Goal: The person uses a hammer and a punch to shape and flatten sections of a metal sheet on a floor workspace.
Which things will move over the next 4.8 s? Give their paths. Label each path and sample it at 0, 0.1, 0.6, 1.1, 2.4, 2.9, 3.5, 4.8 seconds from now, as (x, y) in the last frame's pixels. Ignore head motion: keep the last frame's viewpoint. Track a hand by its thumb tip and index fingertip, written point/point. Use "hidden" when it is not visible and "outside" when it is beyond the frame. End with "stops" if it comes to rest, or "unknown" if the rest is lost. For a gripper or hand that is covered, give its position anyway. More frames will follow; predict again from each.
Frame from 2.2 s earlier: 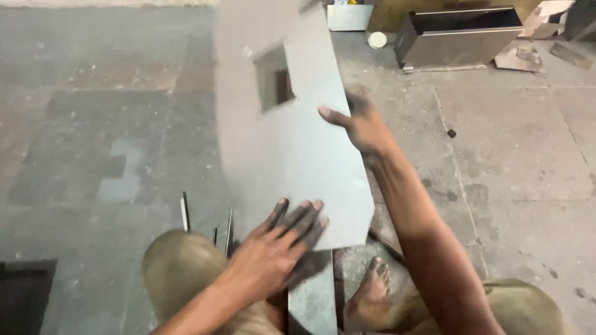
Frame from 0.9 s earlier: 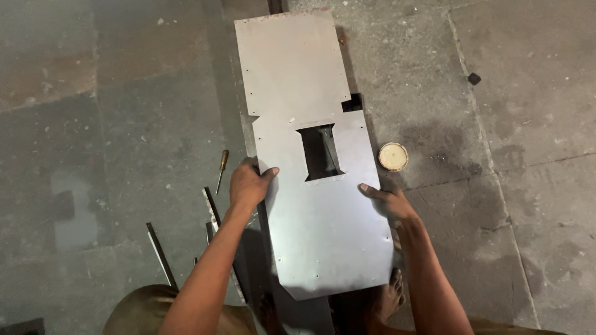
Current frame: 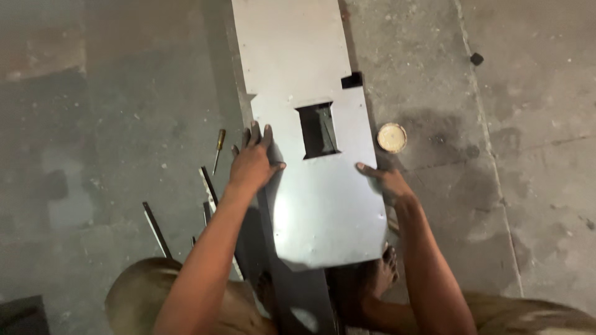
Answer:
metal sheet with rectangular cutout: (313, 130) (315, 133) (324, 152) (323, 153) (320, 151) (331, 135) (336, 126) (313, 126)
narrow silver metal strip: (156, 230) (156, 230) (156, 230) (156, 230) (156, 230) (156, 230) (156, 230) (305, 175)
long thin dark metal rod: (207, 214) (207, 214) (207, 214) (207, 214) (207, 214) (207, 214) (230, 228) (218, 218)
left hand: (283, 166)/(267, 124) (287, 171)/(267, 124) (292, 163)/(269, 112) (294, 164)/(269, 111) (295, 163)/(270, 111) (201, 201)/(186, 198) (208, 218)/(201, 224) (309, 166)/(287, 138)
right hand: (358, 166)/(361, 154) (365, 172)/(369, 166) (332, 243)/(340, 236) (338, 235)/(347, 234) (357, 212)/(383, 184) (362, 207)/(388, 189) (368, 205)/(392, 190) (354, 211)/(387, 184)

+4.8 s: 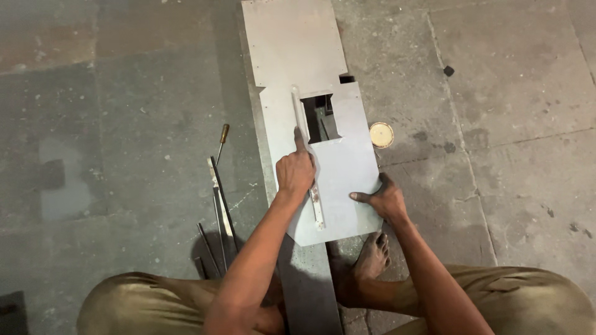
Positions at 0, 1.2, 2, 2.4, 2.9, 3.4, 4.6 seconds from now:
metal sheet with rectangular cutout: (312, 121) (317, 128) (315, 125) (311, 114) (315, 113) (315, 116) (312, 108)
ball-peen hammer: hidden hidden (389, 225) (426, 182) (339, 235) (523, 265) (537, 269)
narrow silver metal strip: (308, 158) (306, 156) (302, 158) (295, 142) stops
left hand: (309, 156)/(289, 129) (310, 155)/(294, 140) (309, 155)/(297, 136) (308, 135)/(295, 117) stops
right hand: (350, 197)/(378, 175) (350, 195)/(377, 175) (383, 219)/(397, 212) (432, 205)/(446, 206) (353, 263)/(362, 245) (546, 282)/(558, 263) (546, 300)/outside

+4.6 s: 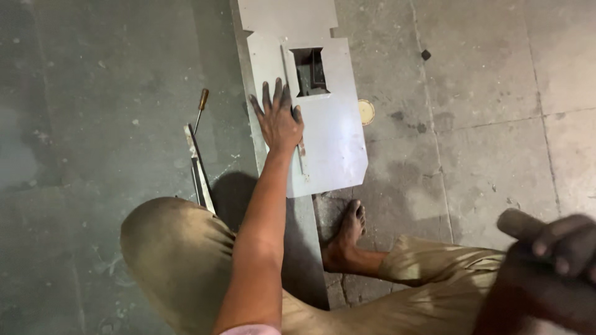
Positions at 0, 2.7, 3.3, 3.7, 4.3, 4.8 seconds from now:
metal sheet with rectangular cutout: (303, 79) (307, 112) (308, 114) (308, 115) (306, 118) (383, 102)
ball-peen hammer: (526, 226) hidden (555, 91) (373, 58) (378, 153) outside
narrow silver metal strip: (295, 114) (301, 157) (302, 159) (300, 155) (299, 155) (310, 99)
left hand: (298, 108)/(286, 86) (303, 153)/(292, 132) (303, 153)/(292, 135) (302, 153)/(290, 134) (298, 144)/(290, 127) (278, 91)/(266, 75)
right hand: (519, 253)/(572, 238) (563, 44)/(577, 25) (448, 73)/(455, 55) (353, 108)/(370, 94) (357, 175)/(367, 170) (543, 151)/(523, 128)

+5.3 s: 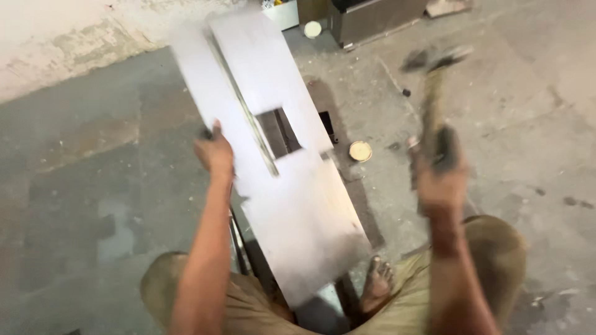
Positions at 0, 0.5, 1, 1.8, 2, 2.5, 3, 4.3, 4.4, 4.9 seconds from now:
metal sheet with rectangular cutout: (270, 158) (287, 189) (285, 187) (285, 192) (284, 189) (292, 187) (287, 189) (284, 182) (285, 180) (284, 175)
ball-peen hammer: (432, 107) (327, 184) (319, 183) (312, 164) (334, 167) (337, 138) (316, 180) (352, 190) (319, 184) (342, 200)
narrow silver metal strip: (244, 104) (278, 150) (277, 150) (273, 153) (274, 153) (280, 151) (277, 155) (270, 153) stops
small dark box with red side: (327, 126) (327, 126) (327, 126) (327, 126) (327, 126) (323, 115) (321, 106) stops
left hand: (218, 122)/(215, 135) (270, 162)/(259, 161) (269, 165)/(257, 165) (265, 166)/(257, 163) (267, 166)/(258, 163) (273, 161)/(261, 158) (271, 164)/(257, 165) stops
right hand: (414, 147)/(427, 130) (325, 203)/(336, 188) (321, 196)/(330, 183) (315, 179)/(323, 169) (319, 179)/(331, 167) (333, 133)/(340, 122) (320, 185)/(325, 178) (336, 204)/(347, 195) (331, 198)/(340, 186) (326, 219)/(332, 213)

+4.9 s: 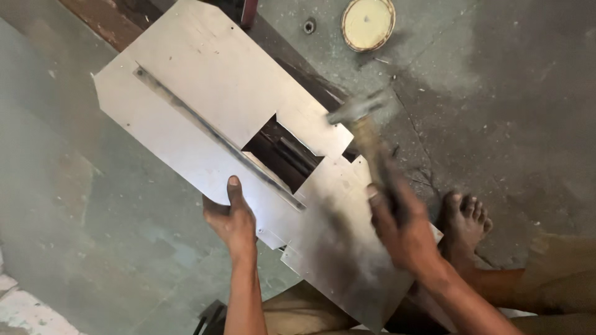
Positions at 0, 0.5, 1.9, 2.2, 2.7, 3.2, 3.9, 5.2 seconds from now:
metal sheet with rectangular cutout: (265, 163) (268, 165) (280, 169) outside (319, 179) (311, 142) stops
ball-peen hammer: (371, 149) (313, 185) (355, 179) hidden (443, 146) (435, 159) (380, 204) (332, 186)
narrow silver metal strip: (220, 138) (220, 142) (223, 118) outside (340, 197) (347, 187) stops
left hand: (233, 179)/(222, 177) (233, 181)/(219, 176) (229, 154)/(217, 145) (84, 312)/(69, 276) (287, 201)/(286, 180) (290, 166)/(262, 176) (293, 165)/(266, 177) (292, 165)/(265, 174)
right hand: (359, 209)/(363, 178) (343, 200)/(346, 171) (348, 213)/(356, 169) unknown

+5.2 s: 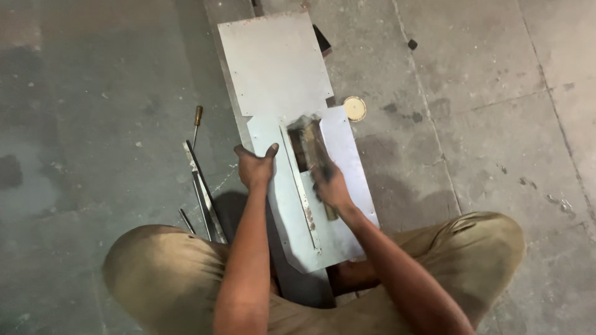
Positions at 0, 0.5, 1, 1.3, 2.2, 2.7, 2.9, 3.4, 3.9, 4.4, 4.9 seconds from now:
ball-peen hammer: (316, 158) (337, 174) (354, 173) (354, 170) (351, 134) (342, 132) (317, 135) (366, 150) (320, 183) (337, 172) (317, 182)
right hand: (323, 160)/(333, 136) (335, 193)/(339, 191) (333, 203)/(339, 204) (348, 196)/(353, 190) (333, 169)/(341, 170) (321, 162)/(330, 158) (319, 167)/(327, 161) (338, 185)/(346, 180) (326, 205)/(337, 201) (334, 204)/(342, 196) (326, 202)/(334, 192)

